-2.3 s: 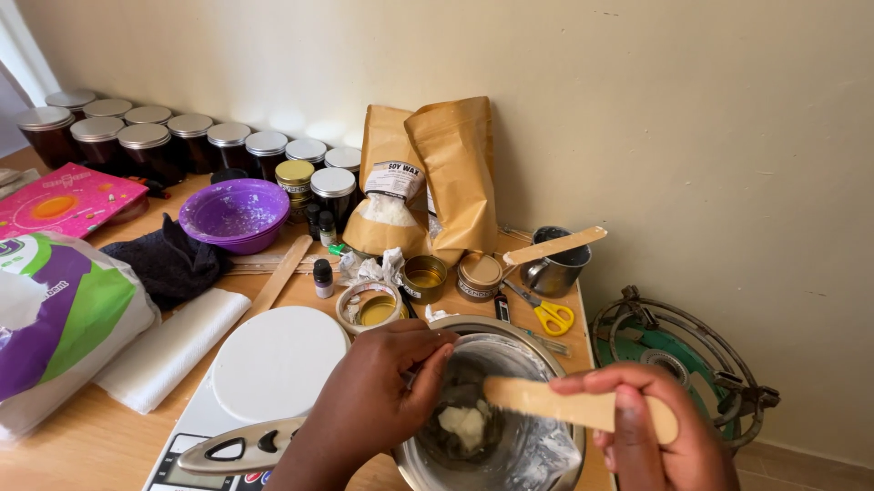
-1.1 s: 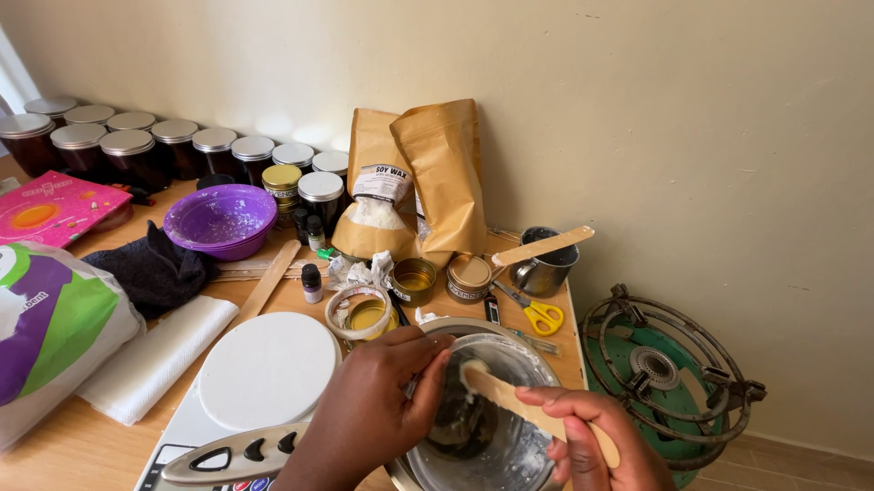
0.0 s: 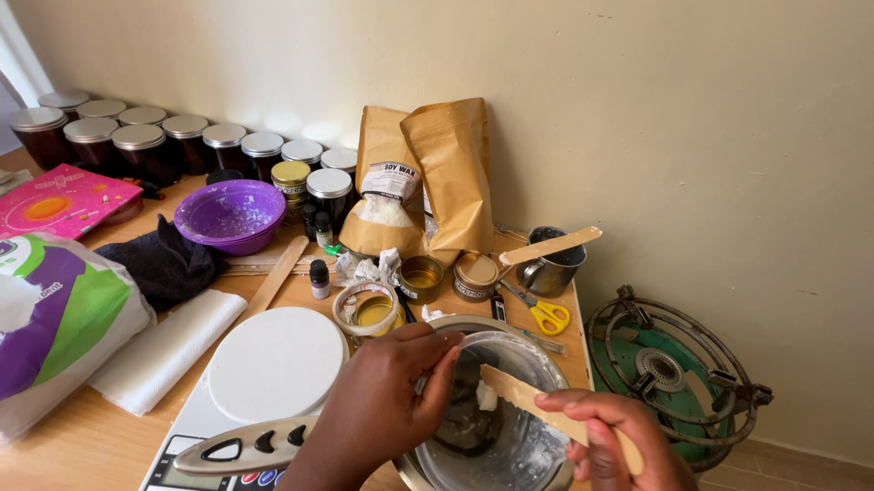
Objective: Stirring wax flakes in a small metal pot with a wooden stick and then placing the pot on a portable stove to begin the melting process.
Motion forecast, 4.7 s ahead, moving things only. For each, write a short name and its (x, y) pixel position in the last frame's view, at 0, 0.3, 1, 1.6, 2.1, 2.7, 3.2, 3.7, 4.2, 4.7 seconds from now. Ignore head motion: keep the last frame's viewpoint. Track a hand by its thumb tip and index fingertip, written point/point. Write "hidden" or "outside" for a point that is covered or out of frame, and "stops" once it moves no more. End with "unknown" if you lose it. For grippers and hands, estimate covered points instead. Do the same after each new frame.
wooden stirring stick: (560, 415) (542, 424) (535, 410) (512, 369) (507, 365) (478, 361) (464, 376) (466, 394) (491, 414) (506, 394)
clear plastic jug with wax: (486, 413) (488, 413) (489, 412) (468, 384) (466, 388) (466, 389) (469, 393) (475, 400) (475, 404) (479, 405)
left hand: (454, 352)/(465, 358) (454, 354)/(462, 364) (454, 351)/(467, 351) (426, 330)/(428, 351) (421, 330)/(392, 364) (428, 334)/(405, 368) (431, 335)/(421, 364) (438, 338)/(419, 367) (440, 339)/(443, 345) (447, 343)/(448, 348)
right hand: (595, 425)/(566, 419) (568, 425)/(537, 414) (562, 400)/(535, 404) (528, 359)/(511, 357) (514, 333)/(504, 346) (486, 347)/(469, 352) (473, 350)/(461, 370) (468, 372)/(451, 391) (482, 370)/(477, 403) (505, 355)/(497, 390)

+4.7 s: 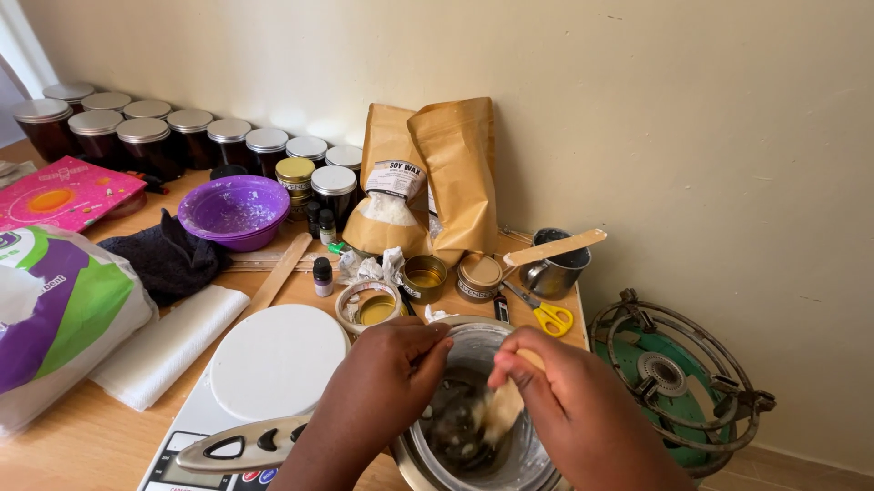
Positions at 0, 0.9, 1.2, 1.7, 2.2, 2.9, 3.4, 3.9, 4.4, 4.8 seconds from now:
wooden stirring stick: (509, 396) (520, 379) (494, 429) (515, 400) (526, 375) (531, 393) (507, 384) (533, 367) (678, 328) (611, 377)
left hand: (450, 343)/(451, 348) (452, 345)/(447, 364) (449, 345)/(452, 352) (450, 345)/(448, 363) (456, 353)/(464, 343) (454, 355)/(465, 341) (456, 356)/(464, 342) (457, 355)/(465, 343) (457, 356)/(457, 372) (452, 356)/(463, 359)
right hand: (509, 357)/(500, 392) (519, 357)/(507, 367) (486, 402)/(478, 427) (514, 373)/(501, 396) (531, 383)/(502, 376) (538, 365)/(518, 383) (521, 394)/(490, 384) (555, 349)/(552, 340) (726, 295)/(719, 301) (685, 355)/(672, 340)

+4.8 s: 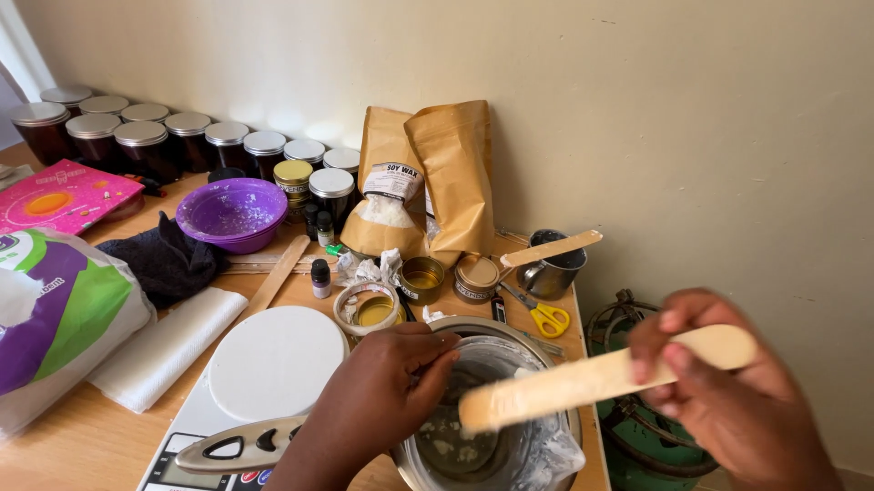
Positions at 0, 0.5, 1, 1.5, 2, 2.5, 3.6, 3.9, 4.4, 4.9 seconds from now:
wooden stirring stick: (608, 376) (676, 331) (613, 389) (489, 445) (483, 425) (486, 421) (500, 419) (502, 419) (506, 425) (526, 390)
left hand: (451, 356)/(461, 359) (453, 354)/(461, 360) (454, 349)/(442, 378) (454, 349)/(429, 386) stops
right hand: (680, 354)/(667, 340) (753, 310)/(742, 302) (646, 376)/(646, 369) (494, 471)/(501, 464) (488, 427)/(496, 424) (489, 422)/(498, 415) (509, 404)/(494, 413) (505, 408)/(496, 413) (513, 410)/(500, 413) (542, 383)/(529, 373)

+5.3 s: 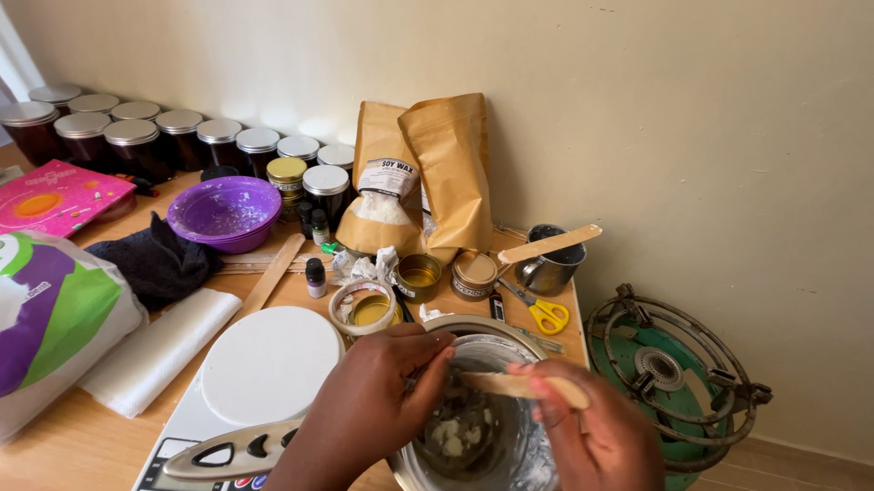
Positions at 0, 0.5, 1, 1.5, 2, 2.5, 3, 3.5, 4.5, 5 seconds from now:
wooden stirring stick: (522, 386) (498, 426) (530, 399) (506, 392) (477, 435) (510, 425) (525, 392) (495, 417) (516, 415) (478, 398)
clear plastic jug with wax: (483, 413) (486, 412) (485, 412) (484, 410) (486, 412) (483, 415) (483, 421) (483, 420) (481, 416) (467, 395)
left hand: (451, 353)/(455, 366) (452, 352)/(435, 383) (453, 353)/(446, 380) (452, 355)/(457, 369) (450, 354)/(433, 386) (452, 355)/(445, 383) (453, 353)/(438, 388) (452, 355)/(437, 385) (448, 350)/(432, 382) (425, 332)/(406, 368)
right hand: (542, 392)/(527, 371) (508, 417)/(490, 413) (548, 384)/(531, 375) (514, 413)/(499, 386) (485, 442)/(465, 421) (525, 413)/(505, 408) (539, 400)/(526, 375) (506, 428)/(487, 412) (526, 400)/(512, 398) (491, 371)/(479, 374)

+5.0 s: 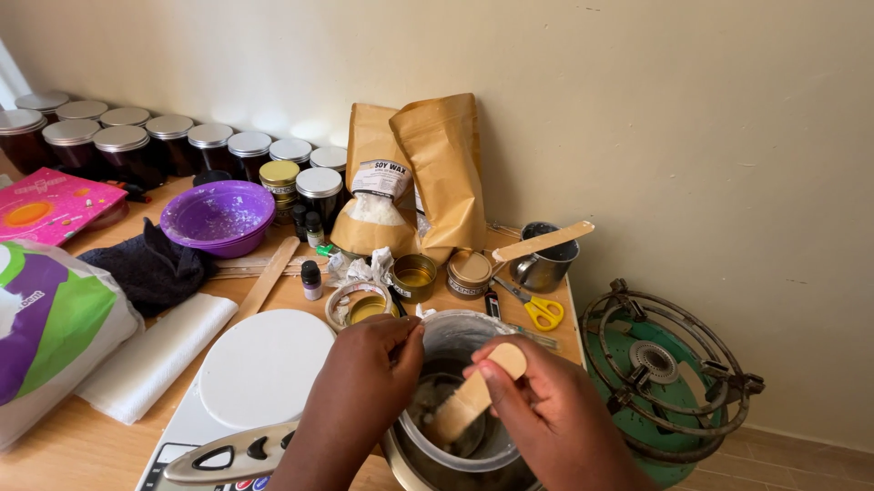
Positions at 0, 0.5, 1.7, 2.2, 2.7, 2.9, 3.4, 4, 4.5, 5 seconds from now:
wooden stirring stick: (474, 394) (491, 385) (472, 434) (472, 434) (472, 434) (469, 433) (483, 380) (511, 412) (521, 380) (503, 400)
clear plastic jug with wax: (463, 391) (466, 386) (474, 380) (471, 379) (471, 386) (470, 386) (471, 397) (475, 400) (479, 404) (480, 406)
left hand: (420, 331)/(402, 367) (421, 329)/(403, 362) (426, 322)/(415, 352) (424, 324)/(417, 347) (423, 329)/(421, 347) (422, 328)/(401, 365) (431, 334)/(424, 362) (436, 339)/(440, 348) (441, 346)/(450, 348) (445, 352)/(456, 344)
right hand: (486, 367)/(474, 371) (502, 353)/(510, 385) (344, 404)/(366, 324) unknown

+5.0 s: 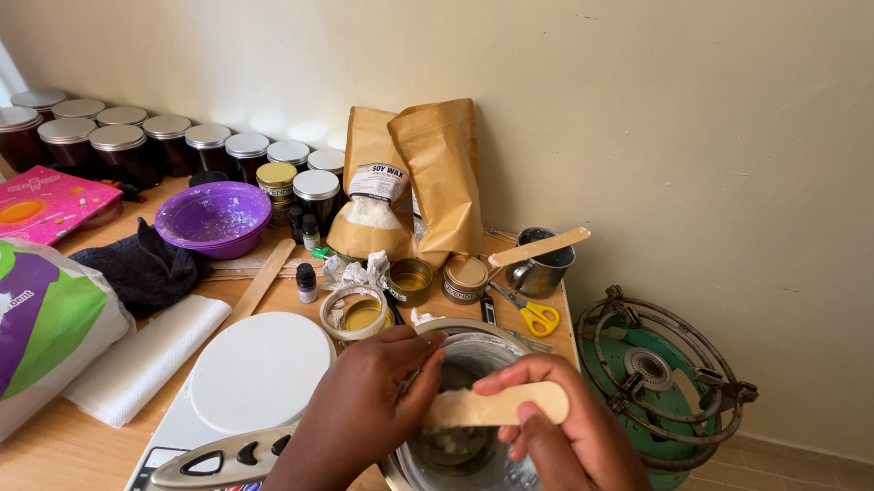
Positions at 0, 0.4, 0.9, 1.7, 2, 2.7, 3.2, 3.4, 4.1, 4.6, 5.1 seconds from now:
wooden stirring stick: (497, 406) (542, 395) (531, 409) (536, 395) (524, 414) (518, 416) (516, 418) (536, 409) (530, 414) (534, 408) (521, 415)
right hand: (528, 403)/(500, 391) (565, 397)/(529, 387) (558, 410)/(517, 402) (573, 402)/(546, 388) (551, 409)/(520, 407) (541, 403)/(511, 413) (546, 401)/(529, 395) (563, 394)/(544, 395) (555, 396)/(541, 399) (571, 399)/(554, 399) (550, 400)/(539, 403)

